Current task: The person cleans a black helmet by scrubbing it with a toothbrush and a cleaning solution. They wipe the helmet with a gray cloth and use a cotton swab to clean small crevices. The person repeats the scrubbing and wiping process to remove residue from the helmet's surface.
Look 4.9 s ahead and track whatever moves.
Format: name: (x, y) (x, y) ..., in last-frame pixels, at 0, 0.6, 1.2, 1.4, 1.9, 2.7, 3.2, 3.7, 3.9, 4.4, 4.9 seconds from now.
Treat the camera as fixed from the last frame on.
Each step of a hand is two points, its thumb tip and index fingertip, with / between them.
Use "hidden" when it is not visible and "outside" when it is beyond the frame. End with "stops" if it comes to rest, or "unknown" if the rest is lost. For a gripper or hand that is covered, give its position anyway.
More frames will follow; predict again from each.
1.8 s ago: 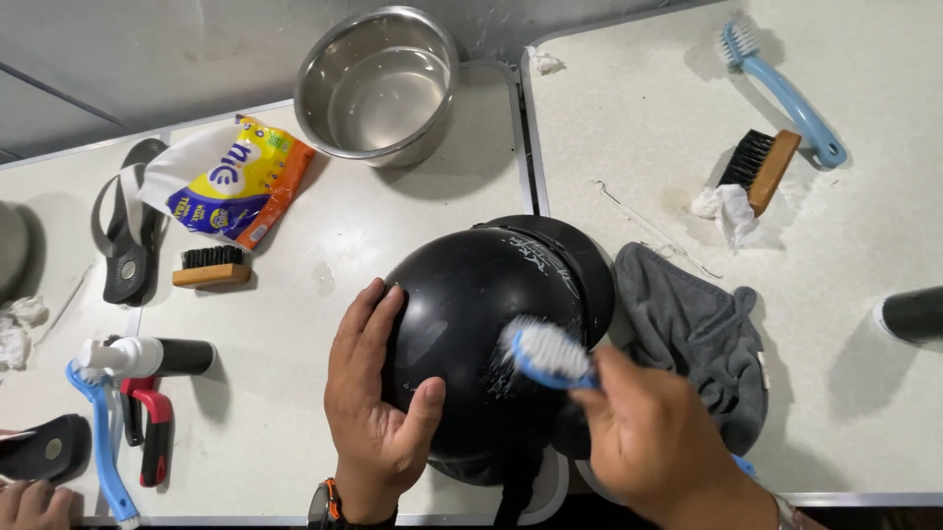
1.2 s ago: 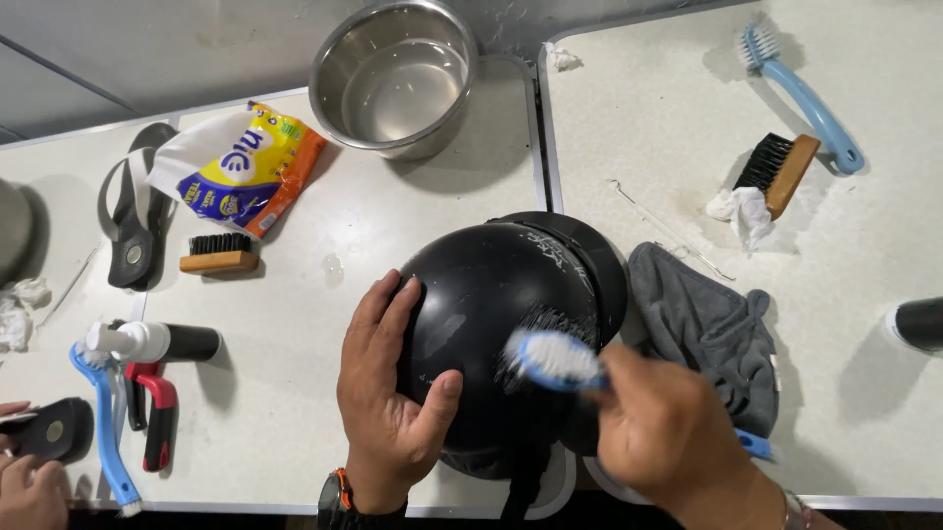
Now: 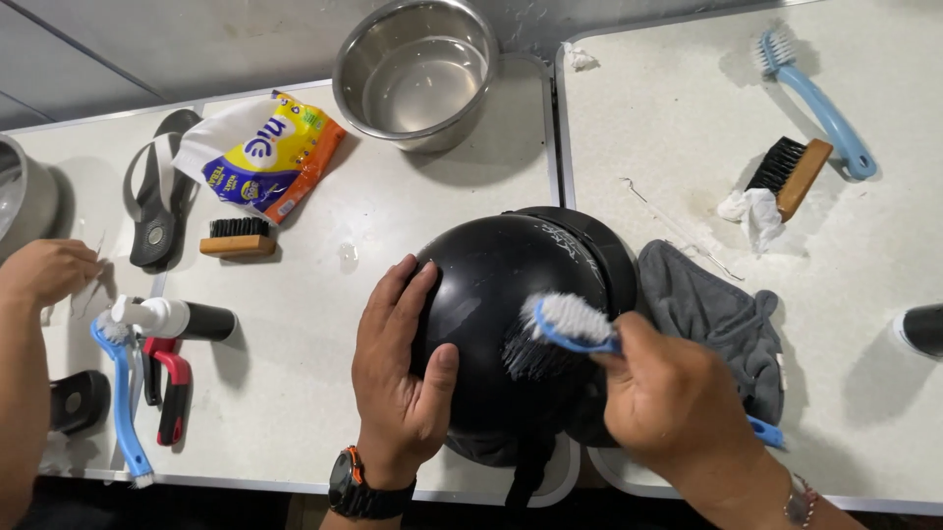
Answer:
long blue brush with white bristles: (631, 353) (621, 411) (640, 403) (635, 416) stops
right hand: (611, 346)/(627, 368) (609, 387)/(625, 407) (626, 394)/(631, 410) (614, 405)/(632, 430) (619, 402)/(639, 423) (616, 406)/(628, 405) (614, 408)/(630, 410) (615, 411)/(628, 409) (616, 412)/(631, 412) (612, 414)/(621, 403) (614, 411)/(625, 411)

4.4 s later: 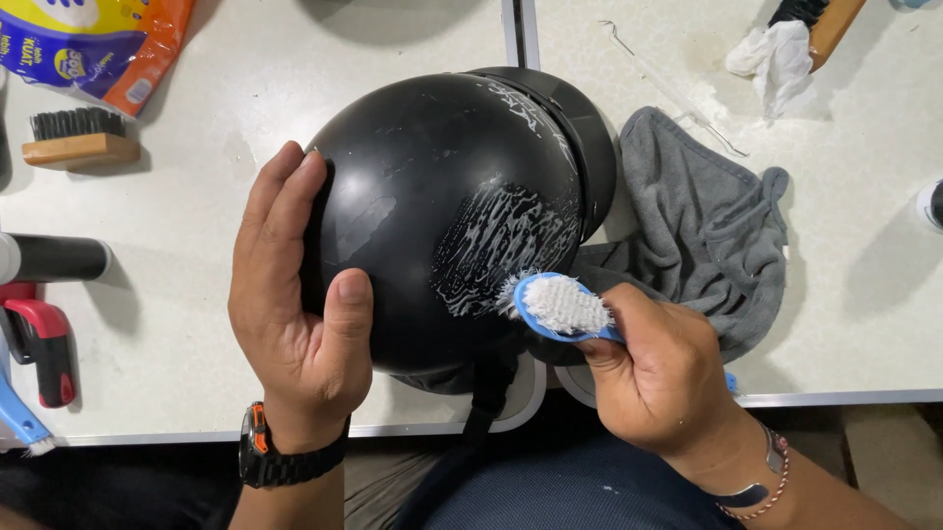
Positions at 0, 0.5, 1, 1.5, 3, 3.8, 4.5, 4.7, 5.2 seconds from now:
black helmet: (449, 221) (449, 223) (442, 219) (454, 222) (449, 235) (447, 237) (420, 244) (440, 219) (451, 252)
long blue brush with white bristles: (619, 331) (618, 333) (622, 333) (859, 266) (882, 272) stops
gray cloth: (698, 233) (698, 233) (698, 233) (698, 233) (630, 259) (576, 189) (536, 244) (481, 249) (645, 260)
left hand: (349, 273)/(315, 170) (346, 274)/(312, 172) (341, 282)/(310, 175) (339, 278)/(311, 174) (344, 279)/(313, 172) (273, 283)/(312, 170) (233, 315)/(310, 180) (224, 321)/(305, 178) (259, 294)/(301, 174)
right hand: (584, 338)/(594, 321) (585, 329)/(599, 330) (590, 321)/(603, 327) (835, 253)/(820, 269) (568, 360)/(551, 292) (527, 272)/(491, 154) (496, 382)/(416, 313) (398, 427)/(327, 349) (653, 332)/(619, 252)

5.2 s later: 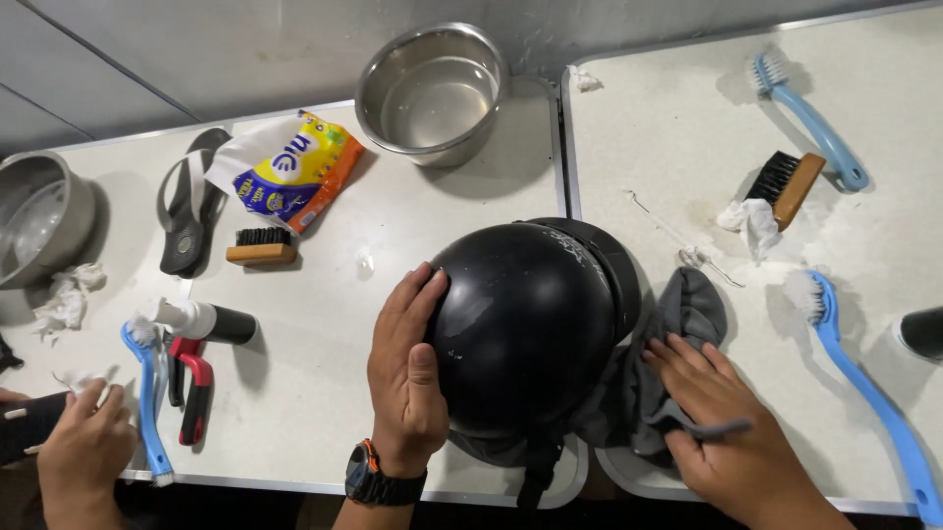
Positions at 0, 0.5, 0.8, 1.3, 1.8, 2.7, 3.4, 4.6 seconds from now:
black helmet: (528, 331) (525, 347) (523, 356) (531, 352) (508, 344) (499, 342) (502, 328) (553, 326)
gray cloth: (666, 361) (664, 363) (665, 370) (669, 372) (680, 382) (680, 382) (681, 365) (690, 339)
left hand: (419, 344)/(440, 280) (445, 349)/(443, 281) (458, 354)/(446, 280) (454, 352)/(447, 279) (598, 373)/(612, 350) (592, 352)/(602, 330) (610, 371)/(606, 313) (525, 293)/(514, 234)
right hand: (678, 424)/(645, 353) (677, 415)/(645, 355) (681, 419)/(646, 358) (684, 421)/(684, 342) (687, 468)/(720, 398) outside/(539, 457) (706, 388)/(702, 329) (643, 350)/(649, 315)

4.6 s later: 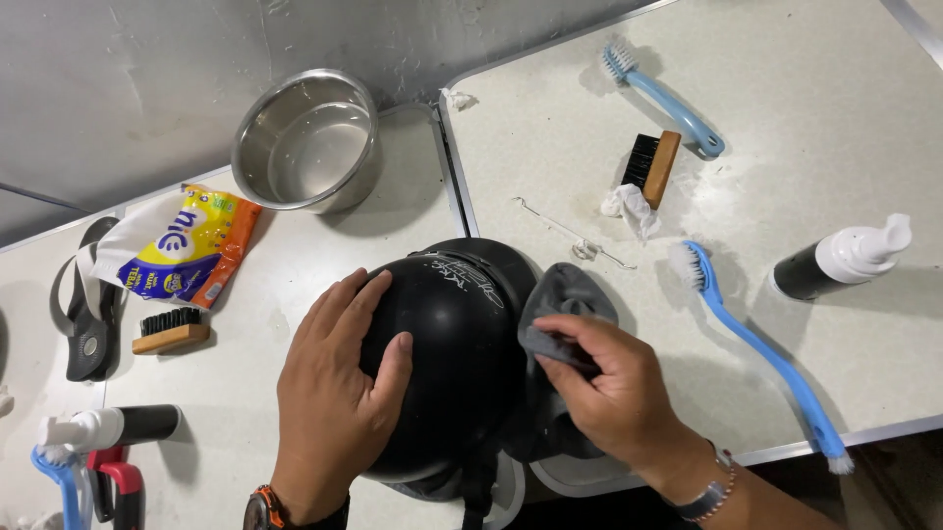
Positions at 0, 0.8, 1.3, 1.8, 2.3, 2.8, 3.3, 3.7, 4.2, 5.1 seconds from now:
long blue brush with white bristles: (762, 347) (762, 347) (762, 347) (762, 347) (762, 347) (762, 347) (762, 347) (762, 347) (744, 337) (586, 352)
gray cloth: (563, 346) (546, 347) (536, 350) (536, 337) (553, 344) (549, 348) (562, 361) (583, 398) (614, 362) (614, 362)
right hand: (538, 360)/(534, 325) (492, 367)/(488, 356) (486, 322)/(485, 323) (477, 357)/(468, 344) (498, 342)/(493, 340) (486, 326)/(486, 328) (520, 384)/(525, 393) (625, 361)/(621, 351) (710, 336)/(705, 312) (562, 360)/(553, 319)

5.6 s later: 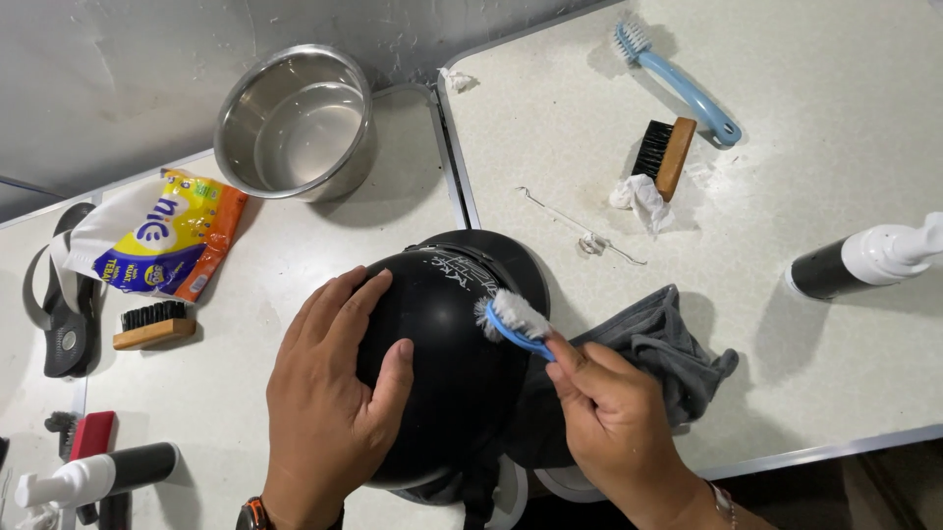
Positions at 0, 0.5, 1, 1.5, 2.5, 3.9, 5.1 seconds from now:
long blue brush with white bristles: (572, 368) (591, 395) (562, 380) (580, 422) (585, 400) (704, 380) (603, 340)
right hand: (552, 373)/(543, 330) (574, 402)/(566, 357) (545, 384)/(538, 340) (565, 424)/(556, 379) (573, 406)/(563, 362) (675, 382)/(664, 369) (591, 356)/(581, 392)

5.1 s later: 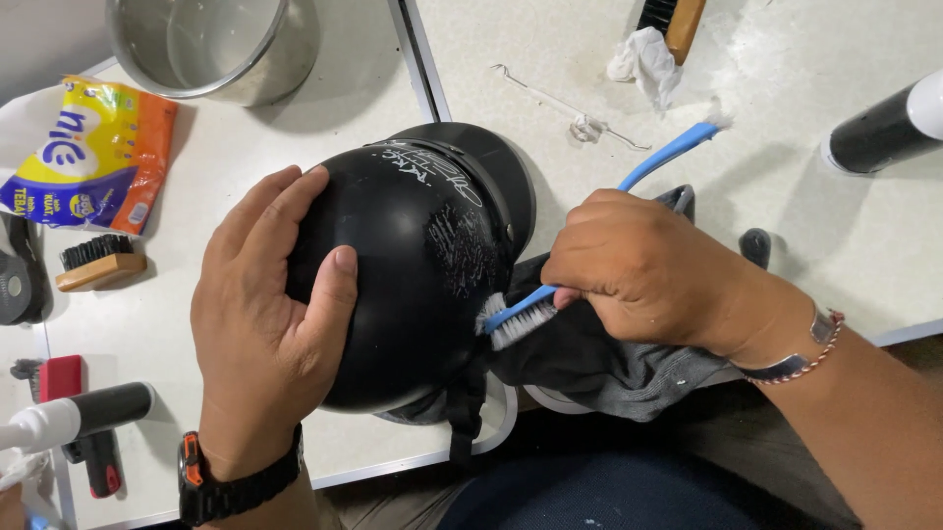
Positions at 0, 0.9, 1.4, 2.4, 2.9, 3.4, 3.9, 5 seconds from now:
black helmet: (401, 269) (398, 266) (400, 270) (395, 277) (397, 272) (398, 262) (390, 277) (380, 291)
long blue brush with white bristles: (589, 243) (611, 234) (785, 206) (795, 214) stops
gray cloth: (611, 350) (611, 350) (611, 350) (531, 292) (548, 269) (527, 319) (572, 326) (563, 335)
left hand: (344, 251)/(318, 176) (340, 251)/(317, 175) (341, 254)/(316, 179) (338, 258)/(309, 180) (338, 254)/(314, 178) (326, 255)/(313, 179) (263, 254)/(258, 180) (204, 281)/(265, 228)
right hand: (576, 264)/(564, 304) (557, 254)/(549, 275) (753, 183)/(753, 164) (466, 335)/(419, 279) (477, 309)/(449, 257) (442, 429)/(428, 407) (519, 369)/(505, 302) (531, 345)/(517, 271)

